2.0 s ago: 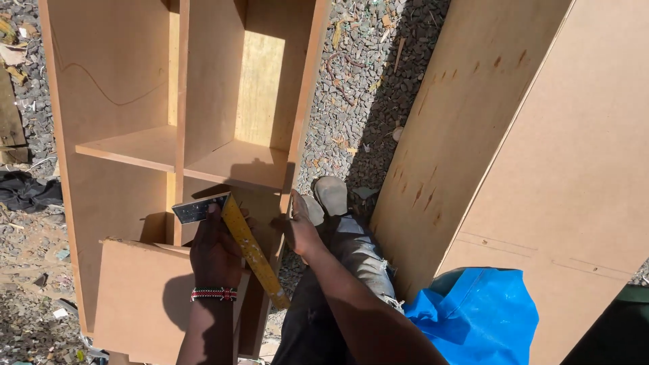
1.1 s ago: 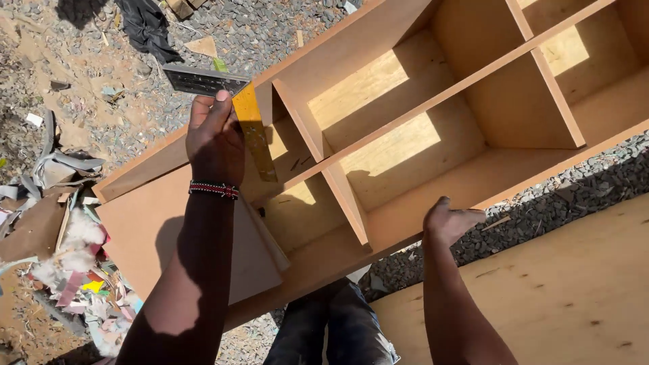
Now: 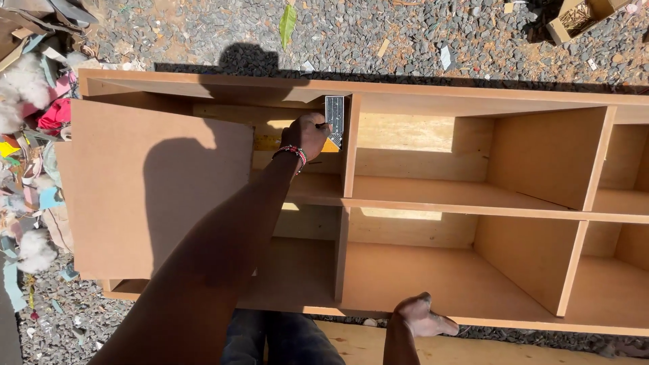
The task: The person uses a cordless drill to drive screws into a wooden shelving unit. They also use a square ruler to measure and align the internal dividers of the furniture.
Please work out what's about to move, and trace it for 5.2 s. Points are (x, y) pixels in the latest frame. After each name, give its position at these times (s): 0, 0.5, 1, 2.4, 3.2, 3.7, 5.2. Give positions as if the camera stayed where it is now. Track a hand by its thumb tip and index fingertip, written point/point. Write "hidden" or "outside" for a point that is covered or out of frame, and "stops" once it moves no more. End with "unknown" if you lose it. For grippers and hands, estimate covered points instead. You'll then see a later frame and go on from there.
try square with yellow blade and black handle: (327, 139) (323, 139) (318, 189) (343, 197) (338, 140) (334, 126) (304, 102)
left hand: (330, 126)/(326, 125) (328, 115)/(316, 122) (350, 215)/(346, 179) (336, 197)/(347, 190) (317, 144)/(342, 138) (338, 137)/(320, 129) (321, 105)/(319, 106)

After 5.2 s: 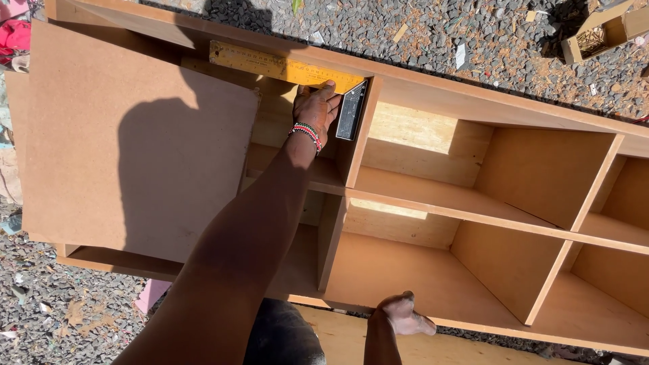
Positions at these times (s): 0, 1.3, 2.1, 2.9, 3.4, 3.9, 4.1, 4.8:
try square with yellow blade and black handle: (314, 76) (318, 75) (336, 96) outside (337, 311) (310, 264) (279, 267) (293, 267)
left hand: (333, 82)/(330, 83) (340, 85)/(336, 82) (353, 115)/(351, 108) outside (313, 318)/(327, 300) (293, 267)/(302, 263) (275, 263)/(277, 261) (286, 264)/(291, 260)
right hand: (406, 303)/(419, 318) (410, 300)/(431, 316) (405, 302)/(418, 317) (409, 299)/(437, 326) (400, 295)/(434, 317) (401, 296)/(429, 313) (406, 302)/(435, 318) (406, 301)/(434, 313)

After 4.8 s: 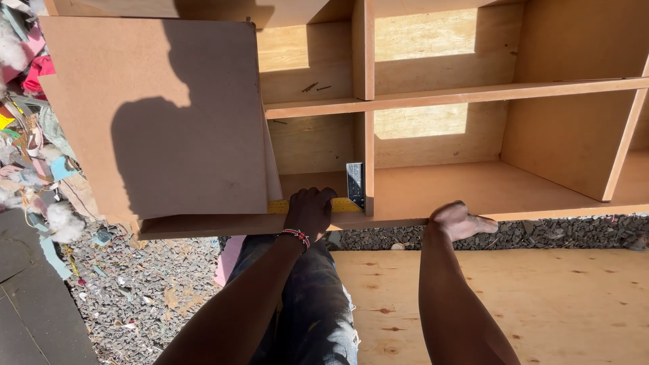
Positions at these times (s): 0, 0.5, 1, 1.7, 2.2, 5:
try square with yellow blade and black handle: (338, 204) (340, 205) (342, 205) (340, 204) (338, 210) outside
left hand: (330, 202)/(333, 198) (330, 203)/(335, 199) (331, 204)/(336, 198) (332, 204)/(337, 199) (326, 206)/(332, 203) outside
right hand: (461, 215)/(495, 218) (459, 208)/(499, 216) (457, 212)/(500, 222) (459, 215)/(494, 221) (444, 210)/(451, 218) outside

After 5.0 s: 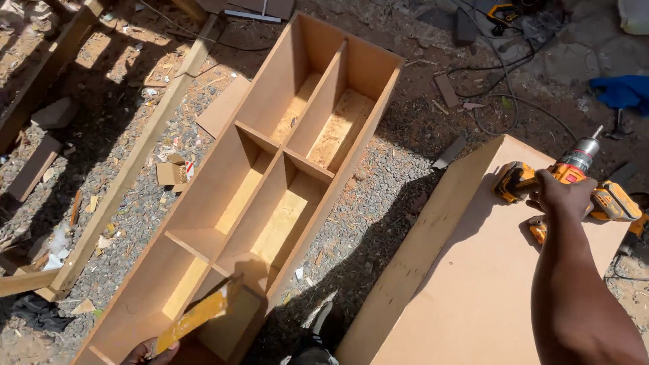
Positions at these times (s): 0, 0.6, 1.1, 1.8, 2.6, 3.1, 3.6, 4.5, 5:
try square with yellow blade and black handle: (193, 318) outside (18, 141) (59, 183) (116, 275) (179, 283) (112, 345) stops
orange and black cordless drill: (580, 182) (267, 262) (143, 244) outside outside (46, 279) (76, 304) (71, 308) (70, 310)
left hand: (178, 344)/(173, 344) outside/(13, 263) (23, 134)/(40, 142) (30, 186)/(17, 190) (105, 257)/(132, 252) (172, 278)/(182, 279) (83, 339)/(116, 326) (122, 314)/(132, 308) (126, 313)/(132, 310)
right hand: (540, 169)/(570, 181) (288, 260)/(286, 256) (131, 256)/(166, 246) outside outside (47, 293)/(62, 285) (79, 315)/(86, 309) (80, 317)/(79, 316) (79, 317)/(74, 316)

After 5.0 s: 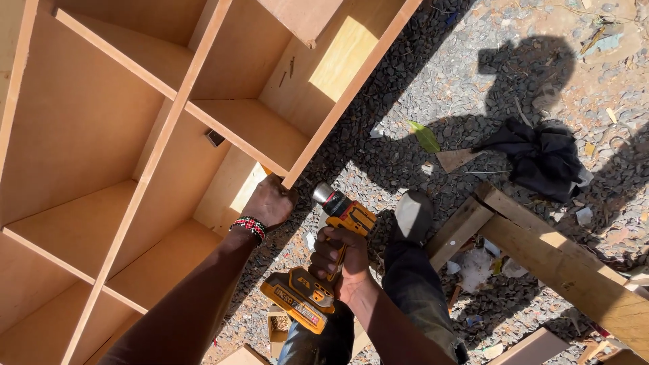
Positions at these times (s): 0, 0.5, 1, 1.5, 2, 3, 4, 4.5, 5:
orange and black cordless drill: (330, 253) (332, 256) (336, 257) (346, 260) (350, 262) (356, 259) (365, 262) stops
left hand: (292, 193)/(285, 196) (293, 192)/(284, 198) (292, 190)/(284, 195) (294, 191)/(285, 197) (292, 196)/(282, 203) (312, 179)/(314, 170) (320, 180)/(320, 174) stops
right hand: (327, 229)/(327, 239) (331, 233)/(325, 240) (333, 236)/(328, 242) (341, 235)/(337, 243) (344, 241)/(343, 250) (352, 242)/(346, 247) (355, 244)/(346, 226) (352, 241)/(344, 238) (351, 241)/(345, 240)

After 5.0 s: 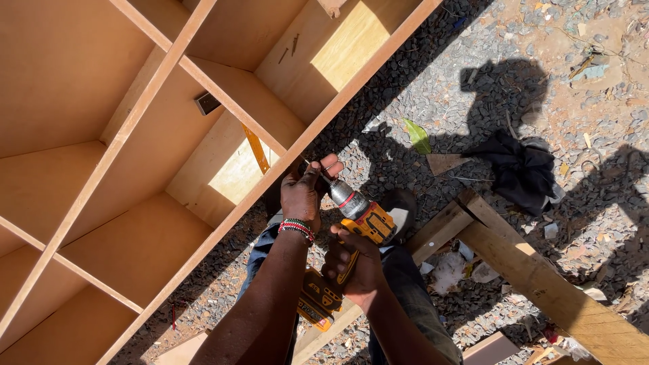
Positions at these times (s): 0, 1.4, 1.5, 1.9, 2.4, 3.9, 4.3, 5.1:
orange and black cordless drill: (350, 252) (347, 258) (347, 259) (347, 259) (345, 260) (340, 253) stops
left hand: (315, 162)/(318, 157) (311, 168)/(311, 159) (312, 168)/(311, 156) (312, 167)/(314, 161) (311, 167)/(315, 165) (310, 168)/(312, 167) (311, 163)/(315, 167) (293, 164)/(275, 179)
right hand: (341, 231)/(334, 229) (338, 240)/(332, 239) (338, 240)/(332, 239) (339, 240)/(333, 239) (335, 242)/(331, 240) (329, 248)/(337, 257) (329, 245)/(333, 251) (327, 243)/(321, 240)

